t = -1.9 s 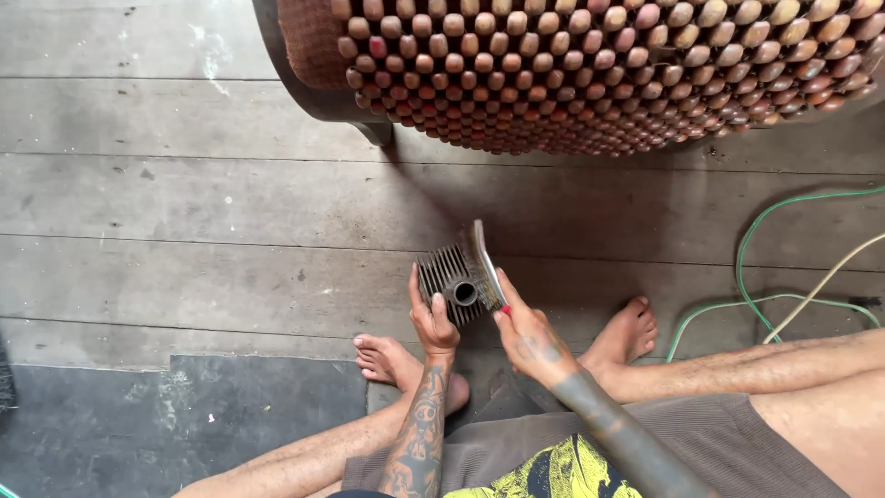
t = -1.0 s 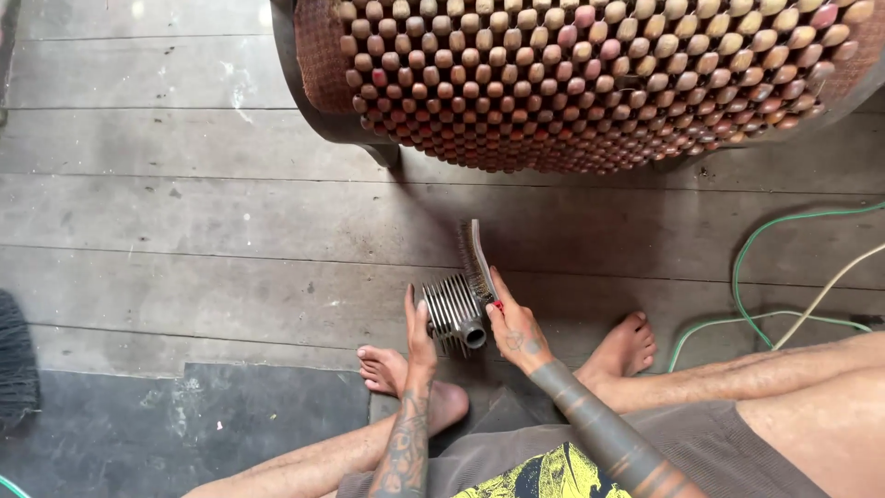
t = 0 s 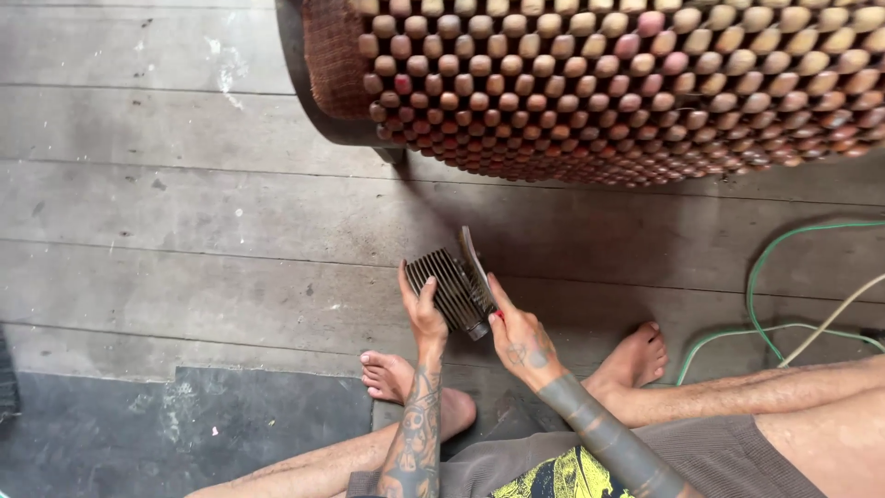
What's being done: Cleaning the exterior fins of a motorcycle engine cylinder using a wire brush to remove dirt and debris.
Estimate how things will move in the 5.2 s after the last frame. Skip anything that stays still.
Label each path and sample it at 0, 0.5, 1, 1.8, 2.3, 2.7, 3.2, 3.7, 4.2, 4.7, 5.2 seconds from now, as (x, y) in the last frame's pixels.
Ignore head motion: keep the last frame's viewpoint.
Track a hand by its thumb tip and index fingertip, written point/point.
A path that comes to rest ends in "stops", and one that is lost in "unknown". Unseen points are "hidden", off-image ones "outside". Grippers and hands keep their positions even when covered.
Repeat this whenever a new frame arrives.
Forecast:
red-handled wire brush: (477, 273) (475, 268) (480, 260) (495, 296) (495, 298) (483, 279) (493, 292) (498, 297) (495, 296) (493, 299) (534, 333)
left hand: (430, 278)/(400, 260) (447, 280)/(411, 257) (454, 285)/(415, 254) (451, 293)/(414, 261) (449, 300)/(419, 264) (452, 297)/(415, 264) (455, 293)/(419, 262) (449, 295)/(417, 262) (449, 293)/(419, 259) (446, 292)/(414, 260) (429, 253)/(430, 257)
right hand: (499, 319)/(494, 274) (502, 317)/(490, 270) (499, 304)/(494, 262) (514, 345)/(509, 300) (517, 349)/(513, 301) (508, 327)/(498, 280) (514, 340)/(507, 293) (522, 347)/(515, 298) (522, 346)/(514, 297) (525, 348)/(513, 299) (563, 382)/(553, 331)

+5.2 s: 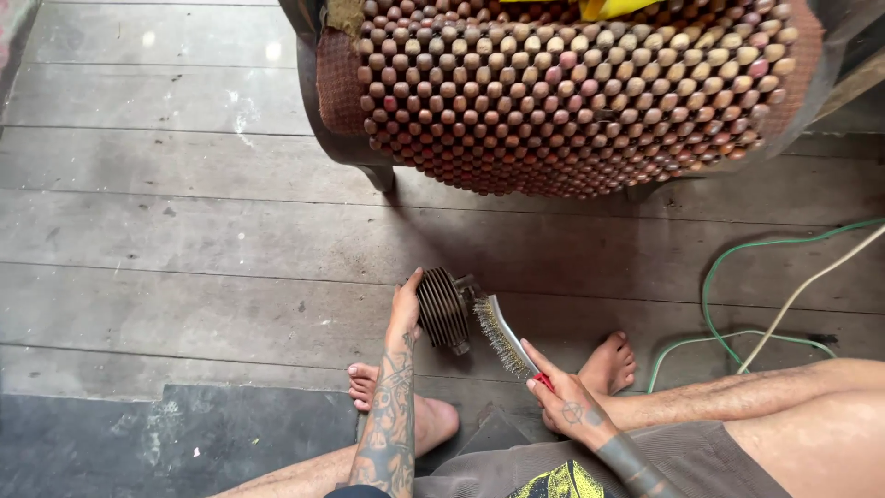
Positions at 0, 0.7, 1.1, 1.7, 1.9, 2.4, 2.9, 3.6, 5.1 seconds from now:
finned metal engine cylinder: (444, 307) (414, 295) (404, 302) (412, 290) (408, 292) (420, 297) (427, 299) (426, 310) (428, 316)
red-handled wire brush: (509, 342) (495, 330) (430, 292) (432, 262) (449, 307) (458, 299) (464, 299) (452, 270) (444, 286)
left hand: (415, 273)/(416, 281) (402, 301)/(378, 268) (395, 291)/(374, 272) (405, 287)/(379, 266) (397, 288)/(376, 266) (412, 301)/(392, 269) (426, 311)/(396, 272) (410, 291)/(391, 279) (413, 315)/(403, 281)
right hand: (535, 386)/(525, 340) (521, 376)/(515, 332) (455, 334)/(443, 294) (455, 306)/(447, 266) (473, 356)/(465, 311) (479, 346)/(474, 300) (482, 345)/(480, 302) (465, 306)/(461, 272) (473, 333)/(460, 287)

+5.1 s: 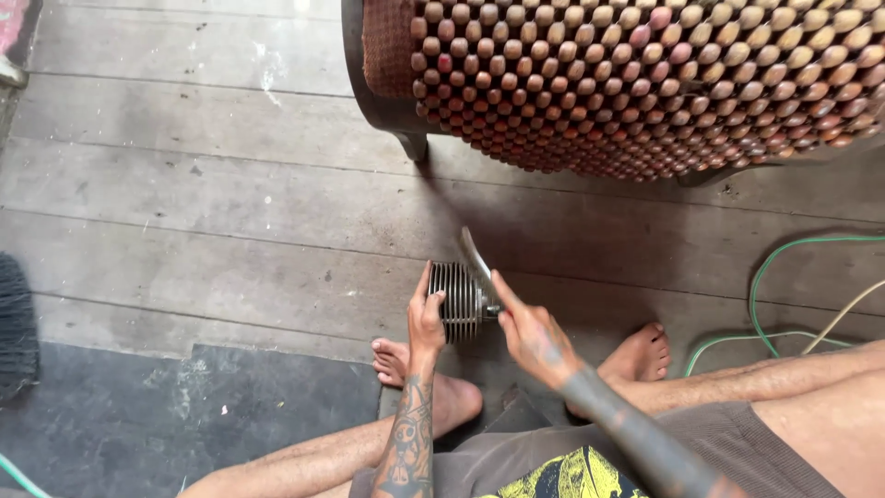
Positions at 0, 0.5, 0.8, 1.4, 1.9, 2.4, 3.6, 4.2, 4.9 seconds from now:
finned metal engine cylinder: (459, 300) (459, 296) (424, 288) (425, 292) (425, 294) (435, 295) (473, 300) (454, 296) (455, 304)
red-handled wire brush: (480, 270) (519, 243) (550, 297) (527, 293) (521, 286) (524, 285) (562, 263) (576, 281) (556, 284)
left hand: (444, 298)/(432, 262) (436, 282)/(431, 258) (382, 275)/(395, 270) (389, 281)/(391, 283) (396, 284)/(376, 284) (426, 291)/(394, 266) (505, 322)/(537, 292) (449, 338)/(484, 301) (447, 338)/(481, 325)
right hand: (509, 322)/(497, 272) (535, 288)/(528, 245) (566, 341)/(562, 301) (547, 333)/(541, 298) (538, 326)/(533, 291) (541, 325)/(540, 284) (573, 300)/(568, 262) (585, 321)/(595, 286) (568, 325)/(572, 289)

